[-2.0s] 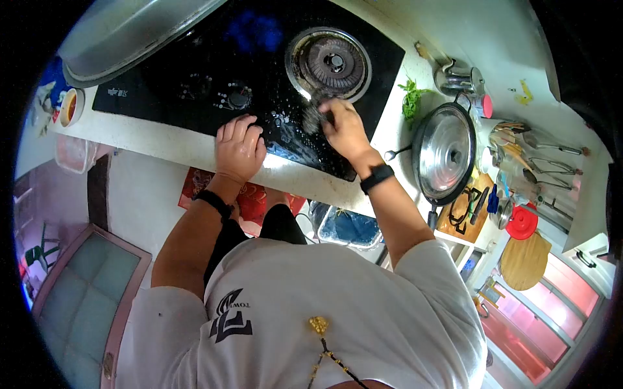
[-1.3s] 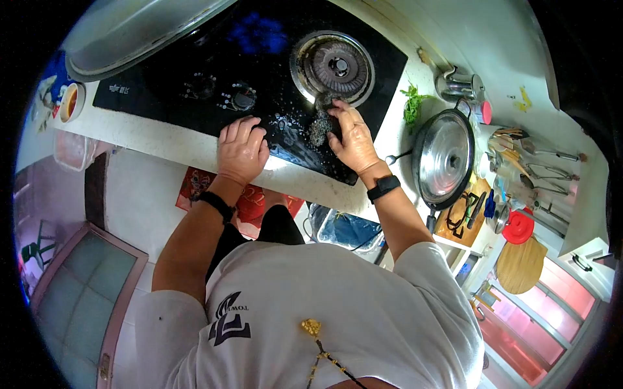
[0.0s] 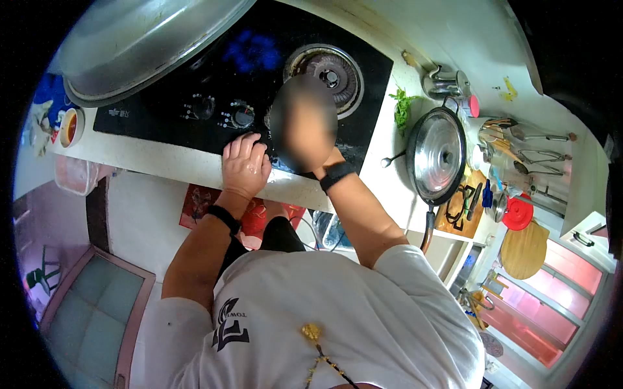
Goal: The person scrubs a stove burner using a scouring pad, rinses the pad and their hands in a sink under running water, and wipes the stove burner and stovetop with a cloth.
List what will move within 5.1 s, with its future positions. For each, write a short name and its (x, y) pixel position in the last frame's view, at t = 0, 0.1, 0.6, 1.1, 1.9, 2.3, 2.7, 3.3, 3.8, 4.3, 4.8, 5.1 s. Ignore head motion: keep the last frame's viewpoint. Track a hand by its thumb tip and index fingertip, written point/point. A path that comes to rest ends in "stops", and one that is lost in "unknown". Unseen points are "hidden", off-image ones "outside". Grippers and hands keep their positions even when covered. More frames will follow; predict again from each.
steel wool scouring pad: hidden hidden hidden (275, 104) (277, 106) (279, 107) (277, 104) (320, 124) (296, 122) (290, 110) (279, 100) (287, 105)
right hand: (288, 121)/(292, 101) (290, 126)/(294, 105) (286, 120)/(293, 94) (281, 112)/(290, 90) (286, 115)/(292, 93) (288, 114)/(293, 97) (287, 110)/(292, 95) (326, 131)/(326, 116) (306, 129)/(305, 112) (304, 117)/(299, 100) (290, 108)/(288, 89) (297, 112)/(295, 92)

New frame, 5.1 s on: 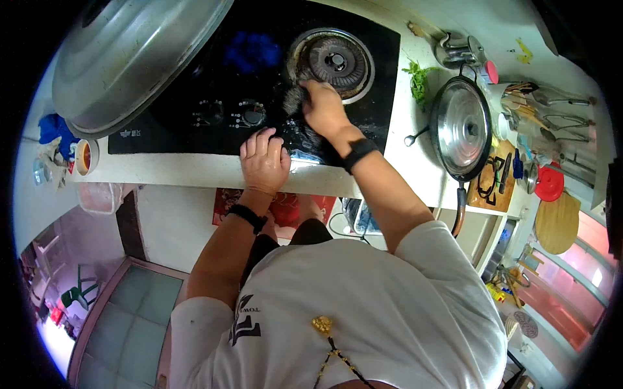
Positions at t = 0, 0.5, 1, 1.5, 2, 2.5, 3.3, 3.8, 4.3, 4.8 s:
steel wool scouring pad: (295, 95) (288, 90) (316, 111) (307, 104) (293, 97) (308, 105) (336, 114) (309, 113) (294, 104) (286, 96)
right hand: (307, 101)/(301, 82) (302, 95)/(296, 80) (328, 114)/(318, 93) (320, 109)/(311, 91) (308, 101)/(298, 84) (321, 111)/(314, 96) (350, 117)/(339, 102) (321, 116)/(313, 103) (306, 108)/(302, 94) (299, 99)/(297, 83)

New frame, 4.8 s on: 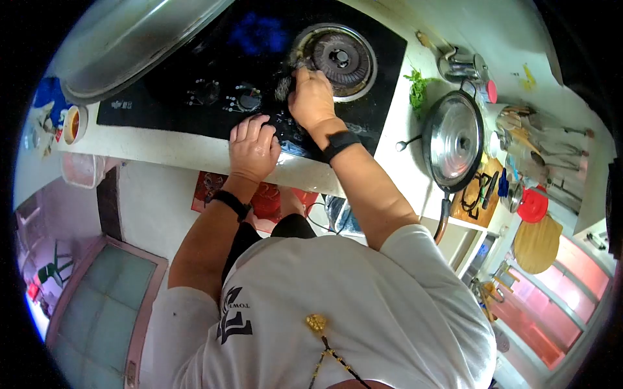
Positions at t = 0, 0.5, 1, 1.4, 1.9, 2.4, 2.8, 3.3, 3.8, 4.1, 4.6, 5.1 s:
steel wool scouring pad: (285, 86) (366, 96) (328, 107) (316, 108) (358, 93) (368, 77) (361, 80) hidden hidden hidden hidden (363, 87)
right hand: (298, 90)/(298, 74) (375, 99)/(366, 87) (341, 108)/(336, 99) (327, 111)/(322, 103) (353, 95)/(362, 85) (371, 80)/(375, 77) (363, 84)/(369, 81) (371, 77)/(373, 74) (375, 72)/(378, 68) (377, 66)/(378, 63) (375, 70)/(377, 67) (366, 88)/(368, 82)

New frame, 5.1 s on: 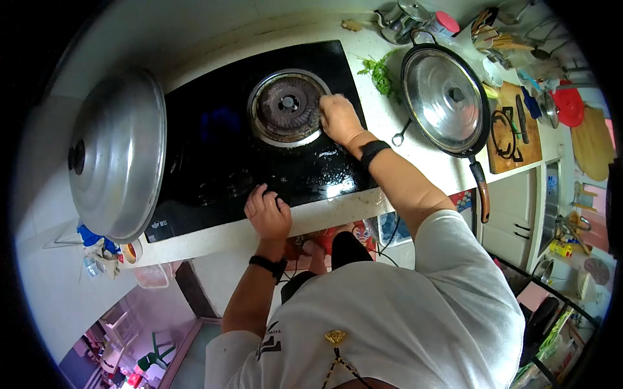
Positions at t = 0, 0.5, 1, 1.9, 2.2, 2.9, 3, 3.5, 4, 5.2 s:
steel wool scouring pad: (321, 114) (319, 106) (308, 82) (313, 127) (320, 97) (316, 176) (315, 180) (323, 182) (323, 182) (314, 89)
left hand: (279, 199)/(274, 193) (277, 198)/(273, 193) (277, 200)/(273, 194) (279, 199)/(275, 194) (279, 200)/(274, 195) (305, 164)/(305, 153) (315, 140)/(318, 125) (314, 126)/(328, 109) (317, 128)/(333, 110) (291, 188)/(283, 166)
right hand: (325, 113)/(322, 106) (323, 102)/(321, 98) (312, 79)/(308, 73) (320, 127)/(321, 122) (328, 95)/(326, 92) (322, 179)/(319, 173) (323, 180)/(319, 174) (327, 182)/(324, 181) (326, 182)/(322, 180) (323, 85)/(320, 80)

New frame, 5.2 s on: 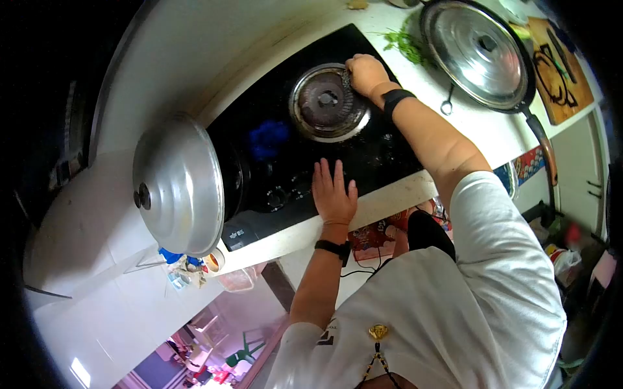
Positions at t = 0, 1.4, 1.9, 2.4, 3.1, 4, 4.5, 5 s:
steel wool scouring pad: (347, 79) (315, 63) (297, 83) (293, 86) (296, 95) (296, 89) (357, 80) (369, 131)
right hand: (353, 72)/(349, 68) (296, 86)/(284, 89) (296, 116)/(288, 119) (298, 120)/(287, 124) (304, 129)/(290, 136) (301, 119)/(287, 128) (356, 78)/(347, 73) (340, 147)/(333, 143)

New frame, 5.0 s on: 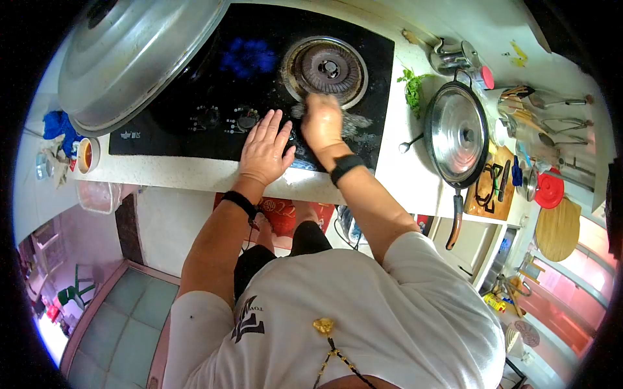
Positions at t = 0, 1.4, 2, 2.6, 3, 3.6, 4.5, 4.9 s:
steel wool scouring pad: (347, 120) (339, 113) (366, 106) (358, 113) (367, 86) (384, 86) (408, 219) (448, 286)
left hand: (290, 147)/(289, 123) (290, 148)/(289, 123) (289, 145)/(288, 120) (288, 146)/(288, 122) (288, 145)/(287, 121) (290, 146)/(290, 122) (335, 191)/(337, 179) (440, 272)/(438, 276)
right hand: (309, 113)/(308, 105) (311, 115)/(306, 107) (356, 119)/(344, 111) (336, 122)/(328, 114) (361, 84)/(361, 75) (362, 79)/(362, 71) (433, 215)/(430, 204) (457, 286)/(461, 281)

